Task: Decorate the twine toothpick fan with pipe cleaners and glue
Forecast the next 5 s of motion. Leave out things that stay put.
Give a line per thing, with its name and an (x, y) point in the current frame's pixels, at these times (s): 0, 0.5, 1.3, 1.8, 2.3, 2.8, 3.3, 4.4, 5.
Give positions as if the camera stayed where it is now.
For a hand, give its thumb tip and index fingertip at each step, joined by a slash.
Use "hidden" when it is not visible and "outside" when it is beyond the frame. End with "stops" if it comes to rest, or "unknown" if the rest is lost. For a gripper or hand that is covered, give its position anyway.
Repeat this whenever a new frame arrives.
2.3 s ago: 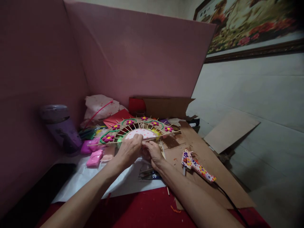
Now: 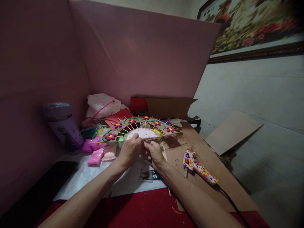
left hand: (142, 142)/(141, 145) (141, 142)/(140, 143) (141, 143)/(141, 144) (141, 140)/(144, 141) (144, 141)/(144, 141) (143, 137)/(145, 137) (142, 140)/(143, 140) (147, 141)/(144, 148) (146, 138)/(144, 146)

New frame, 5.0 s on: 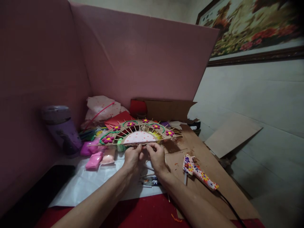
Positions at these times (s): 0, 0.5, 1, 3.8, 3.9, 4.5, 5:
floral-patterned hot glue gun: (196, 171) (196, 171) (194, 170) (149, 151) (149, 153) (146, 154) (144, 154)
right hand: (147, 145)/(147, 147) (160, 139)/(159, 141) (198, 176)/(194, 166) (155, 150)/(155, 152) (157, 148)/(157, 152) (155, 146)/(155, 150) (153, 147)/(153, 150)

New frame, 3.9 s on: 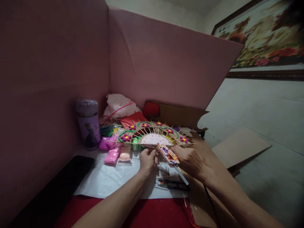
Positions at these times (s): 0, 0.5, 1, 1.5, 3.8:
floral-patterned hot glue gun: (170, 155) (164, 156) (162, 155) (164, 155) (158, 154)
right hand: (176, 151)/(175, 155) (172, 149)/(171, 153) (170, 149)/(169, 153) (167, 152)/(166, 148) (169, 149)/(166, 153)

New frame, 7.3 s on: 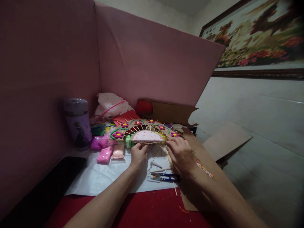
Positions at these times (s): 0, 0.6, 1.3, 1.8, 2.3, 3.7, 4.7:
left hand: (151, 144)/(148, 146) (149, 142)/(147, 147) (150, 141)/(151, 148) (151, 142)/(150, 147) (150, 142)/(149, 147) (149, 141)/(147, 144) (144, 137)/(146, 143)
right hand: (169, 146)/(166, 143) (155, 140)/(152, 135) (156, 141)/(152, 137) (156, 142)/(152, 137) (155, 141)/(153, 138) (154, 142)/(152, 138) (155, 145)/(155, 148)

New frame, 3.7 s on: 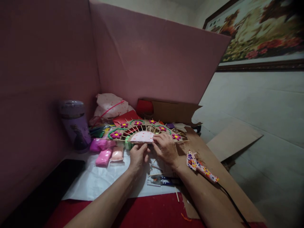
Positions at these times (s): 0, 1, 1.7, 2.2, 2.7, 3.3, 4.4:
flower-decorated twine and toothpick fan: (147, 131) (146, 131) (149, 129) (155, 127) (159, 129) (160, 130) (160, 131)
left hand: (149, 143)/(146, 146) (143, 139)/(145, 145) (140, 138)/(140, 150) (145, 137)/(145, 145) (148, 140)/(150, 134) (148, 139)/(151, 135) (152, 141)/(151, 136)
right hand: (154, 144)/(152, 140) (155, 147)/(155, 150) (158, 137)/(153, 144) (165, 135)/(165, 139) (165, 135)/(168, 141) (167, 135)/(169, 140) (164, 136)/(167, 140)

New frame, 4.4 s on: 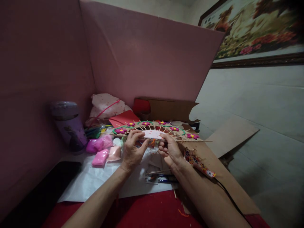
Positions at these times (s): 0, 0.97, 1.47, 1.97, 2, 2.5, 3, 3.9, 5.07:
flower-decorated twine and toothpick fan: (155, 130) (156, 128) (156, 128) (155, 128) (154, 128) (149, 127) stops
left hand: (147, 139)/(146, 135) (141, 141)/(140, 134) (141, 138)/(141, 132) (145, 137)/(144, 131) (145, 138)/(144, 131) (143, 137)/(141, 132) unknown
right hand: (160, 134)/(163, 138) (164, 132)/(166, 137) (163, 133)/(166, 138) (162, 132)/(165, 138) (161, 132)/(164, 138) (158, 133)/(156, 137) (162, 132)/(159, 138) (167, 130)/(160, 140) (174, 131)/(172, 131)

